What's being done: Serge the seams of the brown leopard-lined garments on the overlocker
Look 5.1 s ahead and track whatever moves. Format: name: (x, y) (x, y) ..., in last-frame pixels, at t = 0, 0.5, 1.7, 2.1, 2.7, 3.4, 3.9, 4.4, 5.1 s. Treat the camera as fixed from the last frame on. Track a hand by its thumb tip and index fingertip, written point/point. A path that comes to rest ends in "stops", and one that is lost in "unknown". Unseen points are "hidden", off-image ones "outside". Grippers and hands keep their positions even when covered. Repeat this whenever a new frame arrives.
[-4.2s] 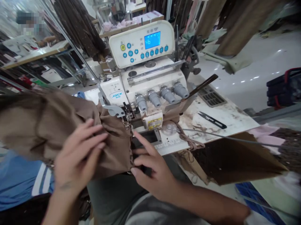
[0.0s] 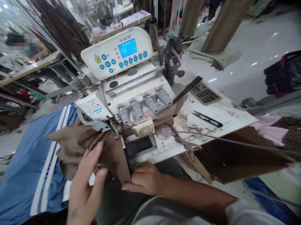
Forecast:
brown leopard-lined garment: (87, 149) (83, 139) (82, 152) (79, 164) outside (125, 212) (124, 204) (123, 218) (143, 211)
left hand: (104, 162)/(99, 143) (93, 146)/(95, 136) (123, 182)/(123, 173) (137, 215)/(124, 187) outside/(106, 223) (115, 206)/(118, 203) (112, 209)/(116, 206) (118, 209)/(117, 193) (117, 202)/(121, 190)
right hand: (121, 190)/(139, 187) (116, 164)/(133, 173) (119, 165)/(119, 163) unknown

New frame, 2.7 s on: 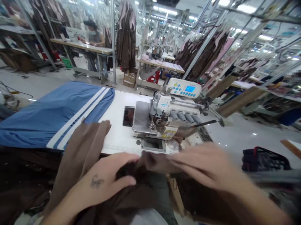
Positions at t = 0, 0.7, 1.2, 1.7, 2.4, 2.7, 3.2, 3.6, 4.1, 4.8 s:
brown leopard-lined garment: (120, 191) (117, 191) (115, 186) (124, 187) (156, 178) (152, 182) (139, 174) (133, 146) (142, 142) (142, 145)
left hand: (132, 182)/(137, 168) (111, 180)/(113, 181) (104, 183)/(106, 184) (123, 179)/(123, 169) (136, 167)/(141, 160) (141, 171)/(138, 178) (140, 176)/(140, 163) (130, 129)/(134, 123) (140, 127)/(142, 123) (147, 127)/(148, 128)

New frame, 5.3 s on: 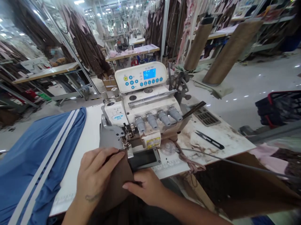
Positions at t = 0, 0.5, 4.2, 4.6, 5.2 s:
brown leopard-lined garment: (118, 184) (123, 172) (69, 180) (73, 184) (53, 194)
left hand: (112, 161)/(122, 153) (127, 166)/(128, 149) unknown
right hand: (122, 186)/(139, 192) (127, 186)/(137, 193) (123, 177)/(141, 182) (125, 208)/(126, 193) (126, 183)/(140, 192)

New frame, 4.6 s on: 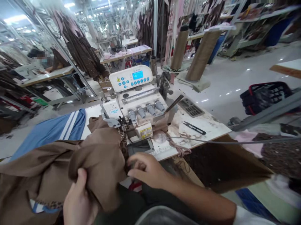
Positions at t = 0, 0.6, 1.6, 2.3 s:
brown leopard-lined garment: (82, 166) (69, 171) (74, 157) (58, 159)
left hand: (98, 163)/(97, 155) (122, 158)/(127, 147) (106, 130)/(107, 125) (110, 128)/(112, 124)
right hand: (124, 178)/(125, 171) (125, 164)/(136, 171) (125, 155)/(132, 164) (125, 158)/(124, 163)

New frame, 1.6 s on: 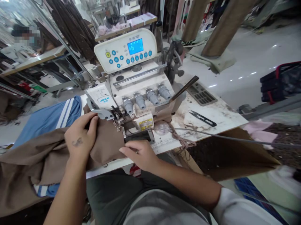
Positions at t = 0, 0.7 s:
brown leopard-lined garment: (56, 156) (43, 156)
left hand: (97, 122)/(99, 116) (103, 119)/(106, 115)
right hand: (120, 151)/(128, 160) (121, 153)/(120, 157)

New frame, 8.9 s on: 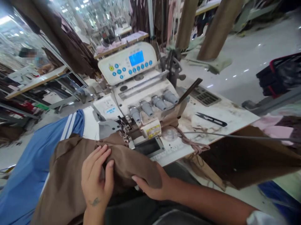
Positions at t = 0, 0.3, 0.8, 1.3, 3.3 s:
brown leopard-lined garment: (78, 175) (97, 176) (93, 189) (92, 187) (94, 155)
left hand: (111, 163)/(111, 153) (109, 147)/(104, 144) (79, 193)/(73, 195) (61, 222)/outside (130, 171)/(128, 149)
right hand: (135, 177)/(130, 168) (131, 213)/(121, 213) (126, 189)/(131, 184) (134, 200)/(129, 194) (133, 167)/(142, 177)

